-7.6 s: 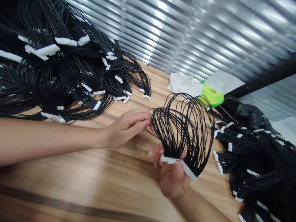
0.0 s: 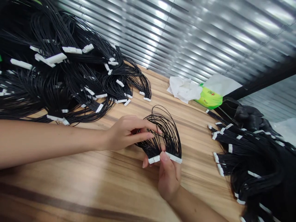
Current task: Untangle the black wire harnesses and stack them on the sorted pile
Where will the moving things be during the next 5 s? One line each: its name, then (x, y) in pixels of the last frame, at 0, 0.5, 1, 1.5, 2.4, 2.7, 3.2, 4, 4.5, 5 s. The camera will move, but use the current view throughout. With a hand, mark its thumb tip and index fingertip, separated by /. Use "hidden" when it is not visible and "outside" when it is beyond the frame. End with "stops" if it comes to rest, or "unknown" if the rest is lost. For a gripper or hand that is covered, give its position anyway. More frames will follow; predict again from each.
black wire harness with white connectors: (162, 136) (148, 129) (155, 130) (156, 128) (167, 129) (164, 130) (159, 132) (153, 130) stops
left hand: (153, 136)/(158, 133) (144, 120)/(151, 103) (142, 141)/(159, 145) (152, 122)/(156, 108) (153, 134)/(153, 133) (152, 134)/(154, 133) (151, 136)/(155, 136) (148, 111)/(148, 111) (152, 120)/(143, 118) (152, 119)/(150, 114)
right hand: (161, 150)/(153, 150) (146, 148)/(134, 157) (151, 144)/(142, 152) (156, 143)/(148, 146) (166, 144)/(158, 147) (164, 144)/(158, 146) (153, 149)/(146, 150) (153, 146)/(145, 148) stops

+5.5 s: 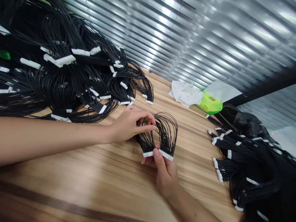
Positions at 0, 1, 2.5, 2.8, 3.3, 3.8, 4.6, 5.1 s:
black wire harness with white connectors: (158, 134) (161, 133) (164, 135) (164, 135) (164, 134) (163, 133) (163, 133) (161, 131)
left hand: (156, 128)/(153, 124) (156, 139)/(158, 138) (156, 140)/(157, 139) (154, 138)/(159, 138) (156, 134)/(163, 133) (157, 135)/(162, 135) (152, 131)/(164, 135) (157, 144)/(167, 146)
right hand: (154, 150)/(146, 152) (158, 146)/(150, 152) (164, 148)/(152, 152) (161, 150)/(153, 153) (159, 149)/(150, 152) (157, 150)/(149, 154) (157, 150)/(148, 153) (154, 150)/(143, 157)

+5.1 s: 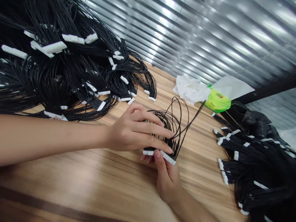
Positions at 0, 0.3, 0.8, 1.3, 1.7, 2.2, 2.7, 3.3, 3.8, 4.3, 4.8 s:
black wire harness with white connectors: (165, 132) (164, 132) (166, 134) (172, 136) (172, 135) (169, 135) (170, 133) (168, 133) (165, 135) stops
left hand: (160, 147)/(172, 149) (153, 166)/(155, 178) (160, 123)/(162, 120) (159, 143)/(161, 139) (161, 143)/(160, 141) (160, 142)/(157, 139) (161, 142)/(160, 136) (158, 141)/(162, 138) (155, 123)/(158, 124) (158, 139)/(160, 136) (162, 142)/(154, 136)
right hand: (156, 152)/(145, 159) (158, 152)/(143, 149) (162, 153)/(155, 152) (167, 155)/(160, 152) (169, 149)/(162, 150) (167, 151)/(159, 151) (168, 149)/(161, 151) (166, 150)/(156, 153) (162, 152)/(156, 152) (163, 149)/(155, 152) (162, 151)/(153, 153)

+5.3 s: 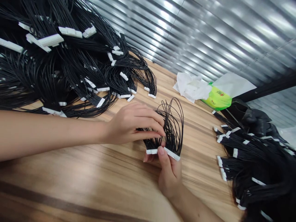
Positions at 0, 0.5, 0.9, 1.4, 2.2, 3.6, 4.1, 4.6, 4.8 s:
black wire harness with white connectors: (165, 130) (165, 129) (167, 127) (164, 130) (171, 133) (164, 130) (161, 128) (150, 125) (171, 123)
left hand: (160, 136)/(163, 134) (157, 140)/(169, 144) (158, 155)/(165, 161) (160, 133)/(160, 132) (159, 143)/(160, 141) (160, 132)/(165, 118) (162, 126)/(169, 102) (153, 171)/(165, 173) (159, 126)/(166, 109)
right hand: (159, 147)/(151, 151) (154, 149)/(140, 153) (155, 151)/(143, 154) (157, 148)/(148, 149) (166, 151)/(159, 148) (157, 148)/(147, 151) (154, 147)/(144, 153) (152, 155)/(148, 159) (173, 135)/(164, 143)

